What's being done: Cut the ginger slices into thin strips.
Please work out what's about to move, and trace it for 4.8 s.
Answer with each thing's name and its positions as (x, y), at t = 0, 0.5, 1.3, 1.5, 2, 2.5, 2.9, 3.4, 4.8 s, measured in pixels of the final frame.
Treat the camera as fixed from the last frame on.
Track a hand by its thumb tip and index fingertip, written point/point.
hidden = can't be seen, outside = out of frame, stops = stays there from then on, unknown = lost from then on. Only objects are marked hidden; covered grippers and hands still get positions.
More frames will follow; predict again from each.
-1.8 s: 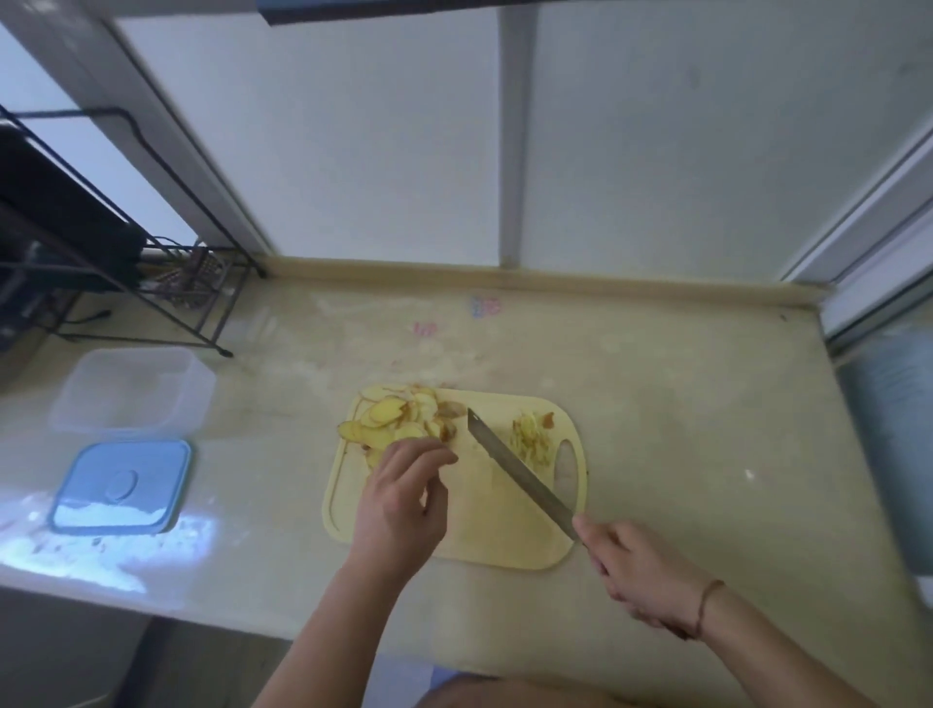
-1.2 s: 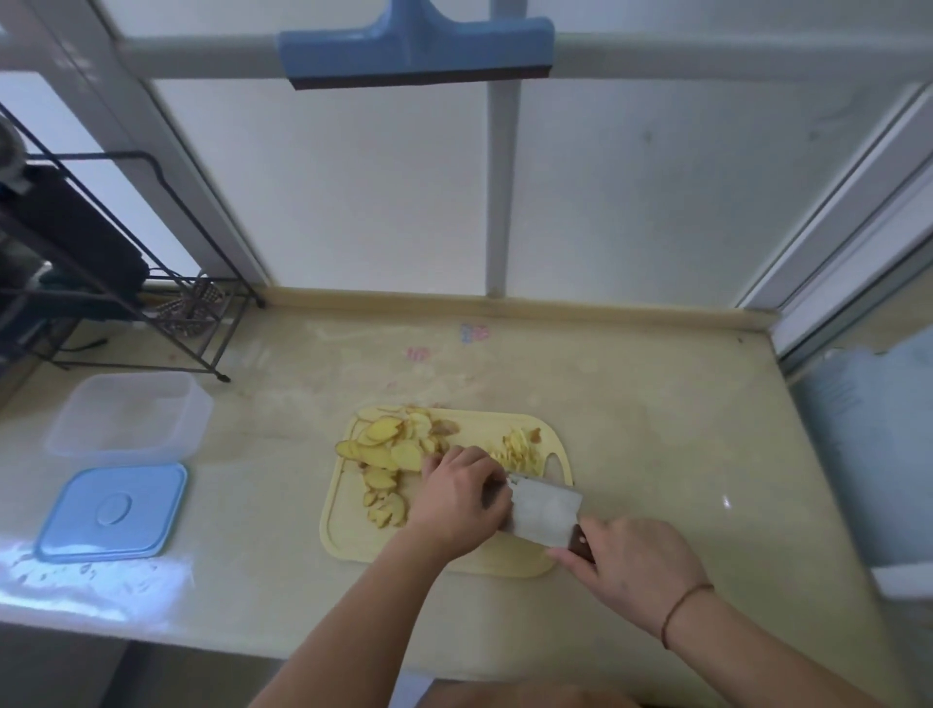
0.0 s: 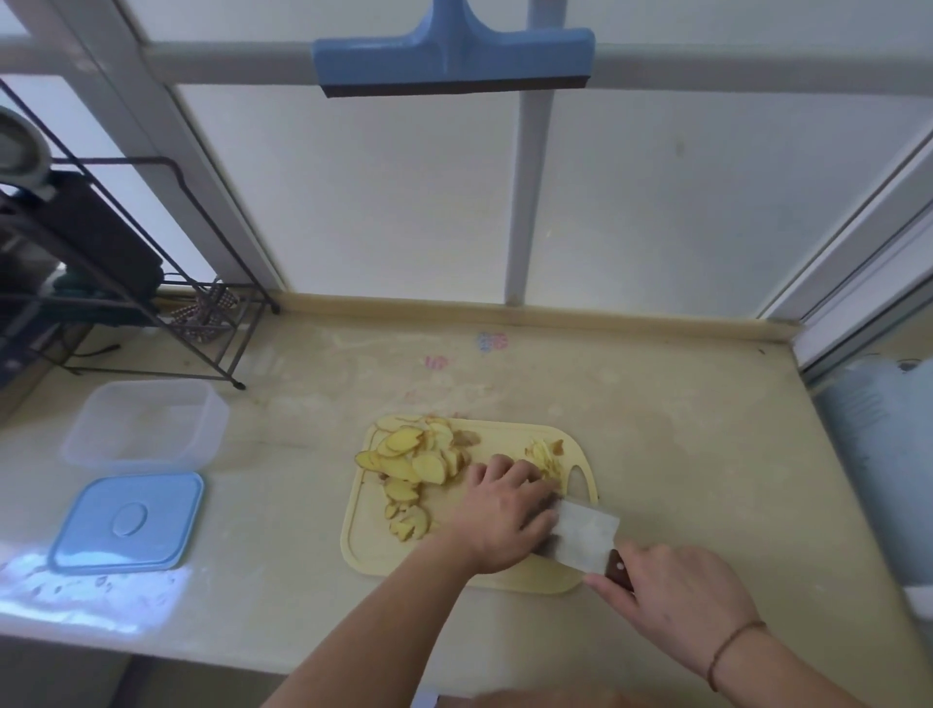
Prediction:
cleaver with wooden handle: (571, 536) (558, 505) (570, 533) (573, 533) (575, 533) (574, 534) (577, 538) stops
small stack of ginger slices: hidden hidden hidden hidden hidden (427, 479) (485, 495) (483, 498) (480, 509)
left hand: (554, 506)/(556, 480) (424, 496)/(429, 467) (480, 524)/(487, 507) (460, 514)/(463, 506) (398, 471)/(400, 467) (420, 458)/(422, 457) (471, 497)/(478, 483) (450, 536)/(464, 503) (472, 517)/(464, 500)
right hand: (608, 596)/(608, 549) (584, 558)/(621, 611) (591, 574)/(627, 631) (597, 578)/(635, 635) (597, 574)/(638, 634) (598, 579)/(635, 635) (601, 578)/(637, 638) (595, 576)/(639, 642) (600, 586)/(631, 645)

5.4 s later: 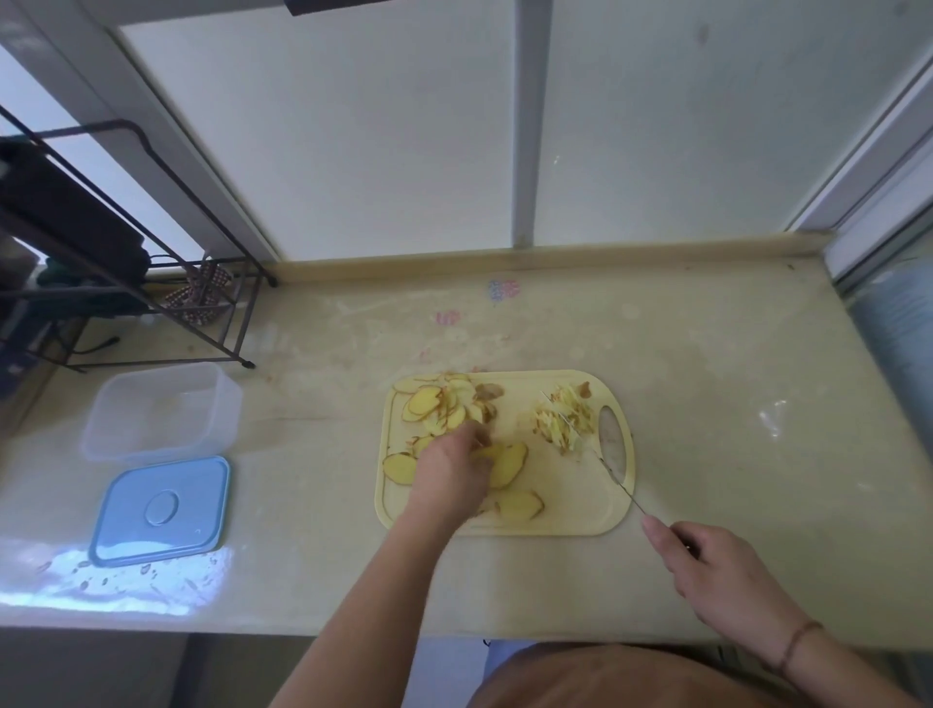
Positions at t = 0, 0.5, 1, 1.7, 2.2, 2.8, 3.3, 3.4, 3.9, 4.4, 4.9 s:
small stack of ginger slices: (506, 466) (506, 466) (506, 466) (506, 466) (518, 495) (519, 499) (519, 499) (519, 499) (530, 500) (530, 501) (527, 486)
left hand: (481, 454)/(484, 440) (468, 450)/(447, 425) (455, 420)/(450, 432) (506, 489)/(506, 473) (508, 492)/(510, 475) (498, 457)/(497, 443) (435, 435)/(438, 423) (430, 441)/(424, 421) (540, 526)/(542, 475) (518, 499)/(544, 466) (520, 496)/(538, 461)
right hand: (645, 521)/(686, 576) (644, 523)/(689, 579) (648, 523)/(688, 573) (642, 518)/(683, 571) (647, 528)/(689, 578) (645, 521)/(693, 580) (650, 523)/(695, 579) (656, 528)/(693, 577) (645, 524)/(694, 580) (662, 533)/(695, 579) (657, 532)/(697, 583)

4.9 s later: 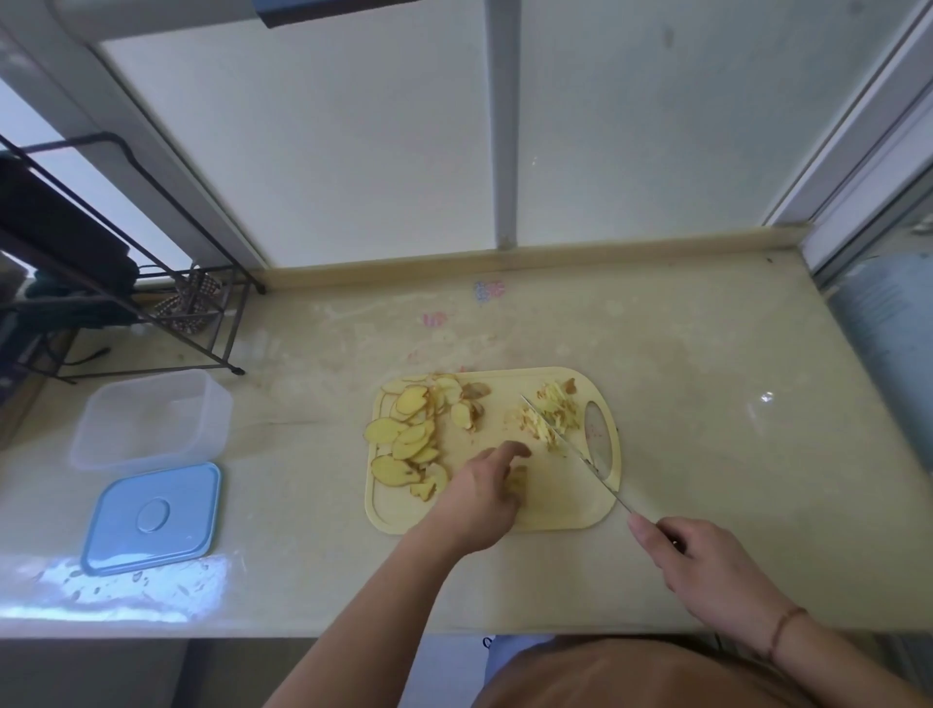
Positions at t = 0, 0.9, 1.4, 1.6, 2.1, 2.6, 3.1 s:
cleaver with wooden handle: (590, 466) (554, 484) (536, 471) stops
left hand: (507, 491)/(525, 457) (501, 485)/(494, 456) (514, 496)/(505, 467) (517, 480)/(513, 460) (507, 462)/(512, 461) (508, 475)/(509, 461) (517, 482)/(516, 475)
right hand: (637, 519)/(679, 570) (593, 526)/(615, 580) (566, 516)/(594, 572) (569, 511)/(595, 564) (565, 509)/(590, 564) (564, 511)/(592, 567) (561, 506)/(591, 572)

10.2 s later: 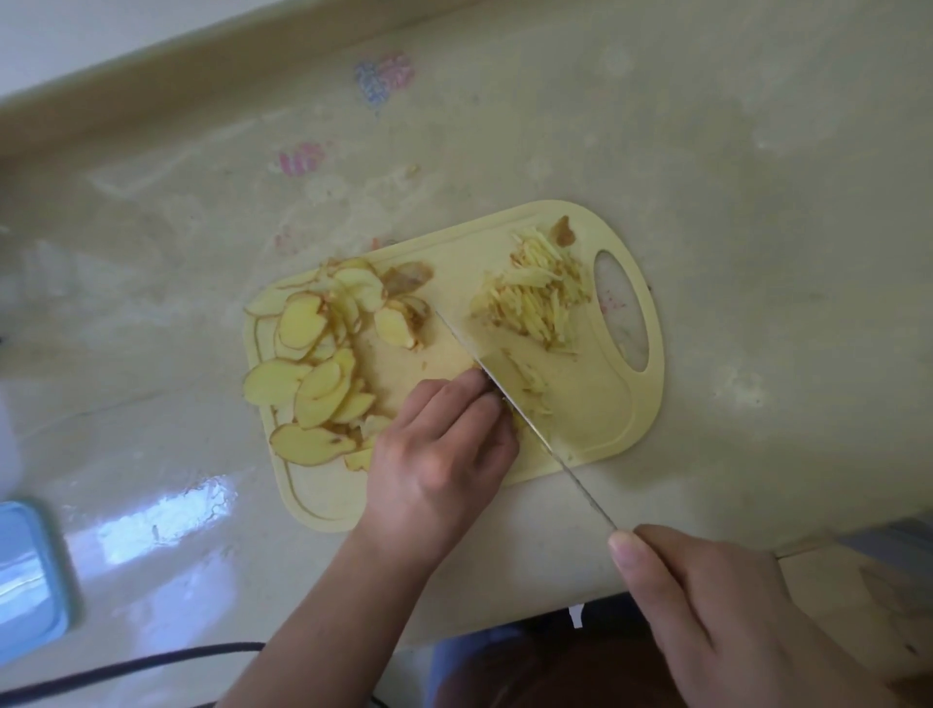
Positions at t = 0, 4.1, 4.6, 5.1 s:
cleaver with wooden handle: (542, 439) (530, 437) (523, 430) (511, 420)
left hand: (491, 397)/(493, 402) (480, 405)/(484, 408) (476, 419)/(485, 413) (478, 414)/(484, 414)
right hand: (620, 573)/(618, 598) (621, 527)/(622, 563) (637, 537)/(634, 582) (601, 511)/(629, 573)

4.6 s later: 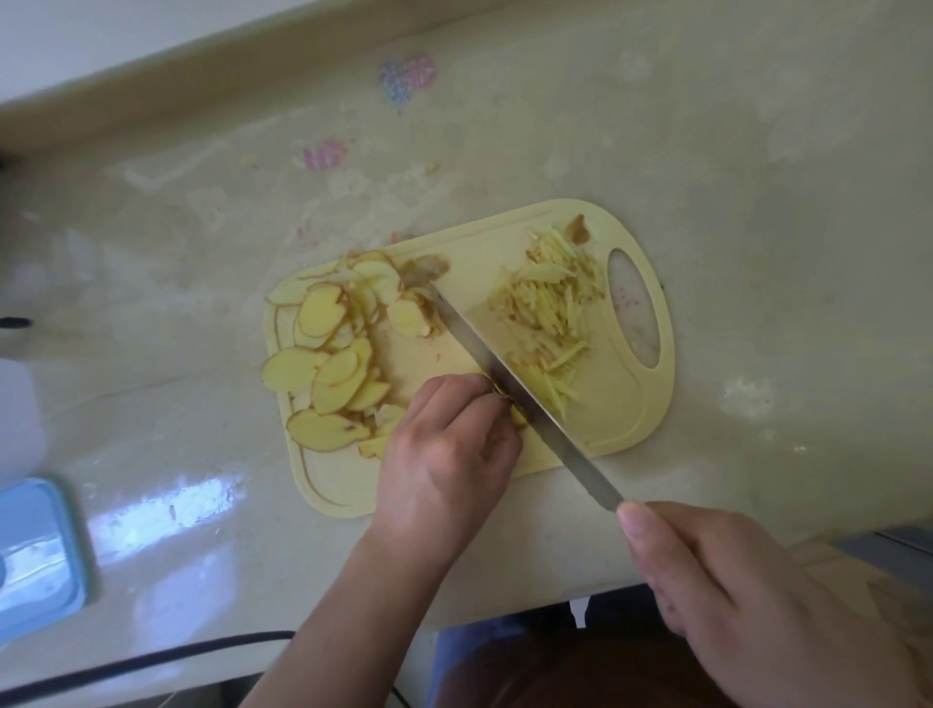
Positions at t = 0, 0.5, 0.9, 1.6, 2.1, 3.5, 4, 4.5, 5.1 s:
cleaver with wooden handle: (536, 416) (524, 408) (532, 418) (545, 438) (539, 434) (533, 436) (527, 428) (539, 436) (542, 412)
right hand: (649, 515)/(642, 569) (613, 493)/(638, 561) unknown

